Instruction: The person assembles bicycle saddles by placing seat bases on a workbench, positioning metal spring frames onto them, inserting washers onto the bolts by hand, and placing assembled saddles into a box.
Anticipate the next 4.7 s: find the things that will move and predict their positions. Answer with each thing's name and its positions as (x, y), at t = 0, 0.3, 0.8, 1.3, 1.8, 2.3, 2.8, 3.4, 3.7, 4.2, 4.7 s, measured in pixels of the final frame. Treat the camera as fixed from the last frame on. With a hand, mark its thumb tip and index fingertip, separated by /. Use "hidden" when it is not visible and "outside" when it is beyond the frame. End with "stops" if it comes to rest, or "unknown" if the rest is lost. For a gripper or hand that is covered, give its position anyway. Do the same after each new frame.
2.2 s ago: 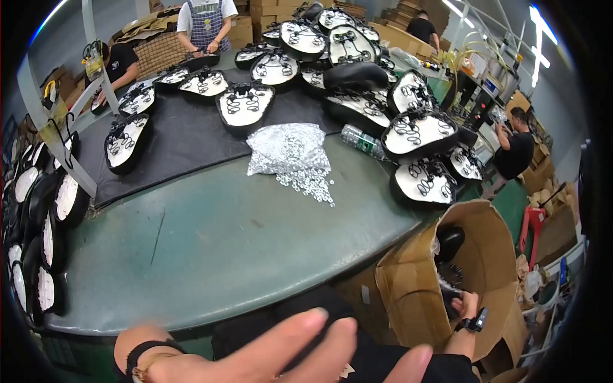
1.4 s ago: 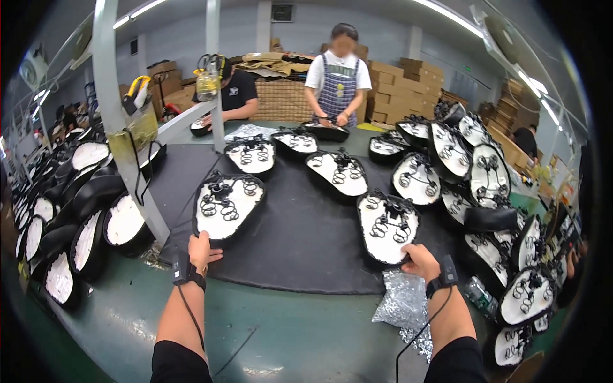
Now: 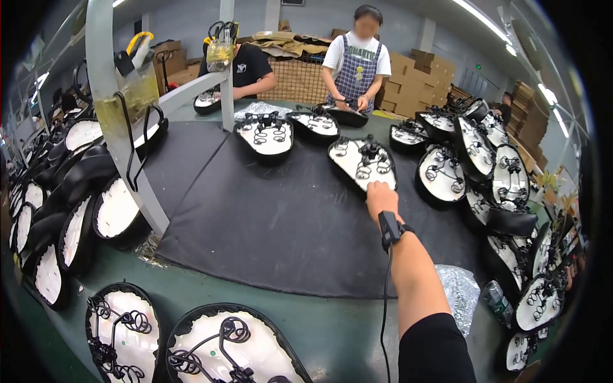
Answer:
black saddle with white base and springs: (362, 165) (386, 224) outside outside (388, 380) stops
small silver nut: hidden hidden hidden hidden (425, 376) outside hidden hidden hidden hidden hidden
left hand: outside (124, 377)/(123, 368) outside outside outside outside outside outside outside outside outside
right hand: (370, 194)/(370, 192) (400, 258)/(410, 244) outside (423, 358)/(426, 349) (423, 381)/(428, 373) outside outside/(395, 382) outside outside outside (446, 328)/(448, 324)

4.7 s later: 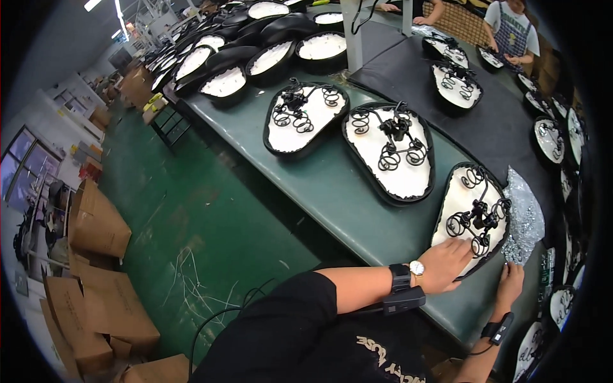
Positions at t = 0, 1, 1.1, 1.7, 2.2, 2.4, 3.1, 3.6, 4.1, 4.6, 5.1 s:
small silver nut: hidden (418, 285) (444, 285) (429, 264) hidden hidden hidden hidden hidden hidden hidden
left hand: (457, 281)/(472, 249) (441, 287)/(457, 267) (421, 286)/(433, 276) (422, 267)/(426, 259) (435, 233)/(436, 229) (440, 233)/(440, 230) (436, 227)/(441, 220) (443, 228)/(446, 221) (441, 222)/(443, 217) (440, 229)/(443, 219) (437, 247)/(452, 226)
right hand: (509, 267)/(511, 265) (414, 288)/(418, 277) (439, 289)/(441, 285) (427, 271)/(424, 271) (442, 246)/(446, 239) (447, 245)/(449, 241) stops

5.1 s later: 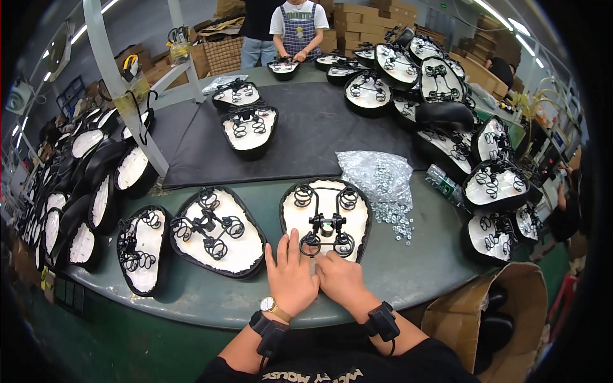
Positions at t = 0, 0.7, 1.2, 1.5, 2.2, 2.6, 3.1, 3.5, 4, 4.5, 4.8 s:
black saddle with white base and springs: (326, 228) (326, 228) (326, 228) (326, 228) (326, 228) (326, 228) (321, 260) (325, 278) (316, 240) stops
left hand: (311, 273)/(309, 250) (308, 269)/(309, 252) (310, 271)/(308, 253) (306, 271)/(308, 250) (299, 271)/(302, 246) (303, 270)/(302, 250) (266, 280)/(274, 263) (277, 236)/(277, 211) (323, 301)/(329, 287) (318, 301)/(327, 289) (316, 303)/(322, 289)
right hand: (318, 266)/(316, 256) (321, 266)/(316, 254) (320, 267)/(316, 256) (318, 264)/(318, 259) (317, 270)/(312, 257) (316, 264)/(311, 253) (405, 220)/(394, 217) (378, 269)/(368, 255) (365, 260)/(364, 259) (391, 248)/(391, 245) (387, 252)/(388, 251)

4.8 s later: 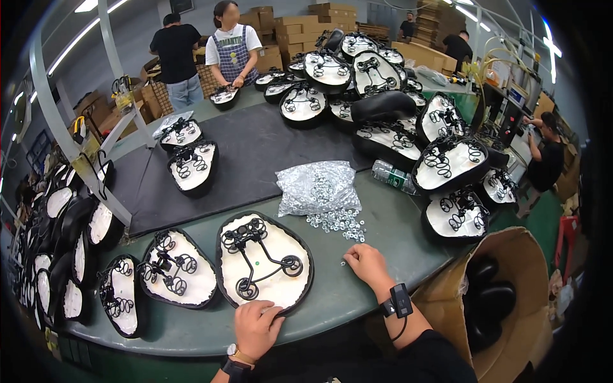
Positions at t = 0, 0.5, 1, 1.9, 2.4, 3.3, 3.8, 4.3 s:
small silver nut: (343, 262) (311, 272) hidden hidden hidden hidden hidden hidden
small silver nut: hidden hidden hidden hidden hidden hidden (352, 253) (338, 250)
left hand: (280, 321)/(280, 307) (305, 304)/(283, 272) (309, 307)/(292, 271) (312, 299)/(294, 266) (309, 299)/(293, 268) (308, 298)/(292, 265) (296, 306)/(297, 293) (291, 310)/(294, 303)
right hand: (346, 258)/(348, 257) (316, 273)/(315, 266) (307, 271)/(305, 264) (306, 273)/(302, 261) (303, 286)/(303, 270) (342, 252)/(342, 241) (353, 252)/(355, 249) (342, 254)/(344, 246)

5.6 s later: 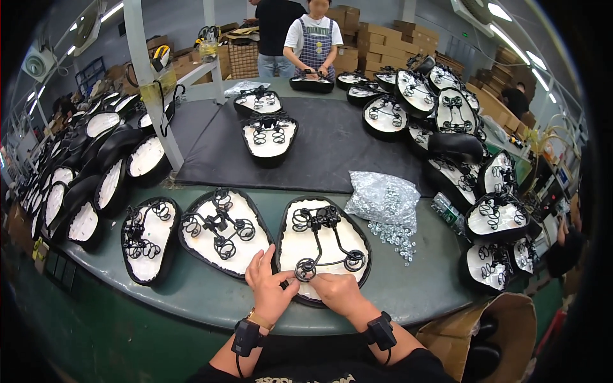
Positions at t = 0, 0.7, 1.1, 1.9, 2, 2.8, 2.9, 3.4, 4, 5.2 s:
black saddle with white base and springs: (323, 249) (323, 249) (323, 249) (323, 249) (323, 249) (323, 249) (323, 249) (323, 249) (323, 249) (485, 350)
left hand: (296, 281)/(295, 276) (297, 276)/(293, 271) (297, 277)/(293, 274) (311, 298)/(297, 269) (313, 298)/(289, 262) (310, 300)/(287, 266) (310, 301)/(289, 267) (309, 304)/(294, 273) (305, 303)/(292, 271) (212, 268)/(193, 247)
right hand: (316, 283)/(311, 280) (305, 284)/(310, 280) (306, 285)/(311, 281) (311, 283)/(313, 282) (313, 286)/(308, 279) (311, 286)/(307, 277) (312, 286)/(308, 277) (311, 287)/(308, 280) (317, 284)/(310, 277) (481, 371)/(479, 371)

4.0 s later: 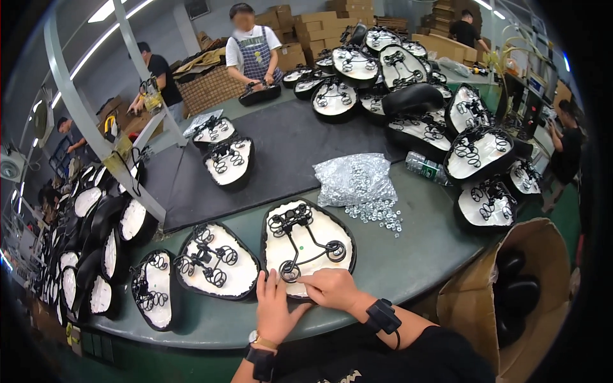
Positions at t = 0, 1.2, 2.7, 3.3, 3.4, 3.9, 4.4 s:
black saddle with white base and springs: (216, 260) (216, 260) (309, 257) (304, 251) (304, 249) (296, 251) (297, 249)
black saddle with white base and springs: (307, 248) (518, 286) hidden hidden hidden hidden hidden
small silver nut: hidden hidden (367, 250) (371, 265) (369, 264) (353, 267) hidden
left hand: (307, 304)/(282, 278) (214, 298)/(190, 285) (286, 280)/(265, 267) (339, 302)/(329, 279) (341, 297)/(326, 271) (333, 301)/(318, 270) (339, 297)/(317, 263)
right hand: (308, 284)/(299, 280) (522, 307)/(520, 307) (370, 252)/(368, 250) (374, 266)/(373, 262) (375, 266)/(374, 263) (356, 272)/(356, 265) (327, 264)/(328, 258)

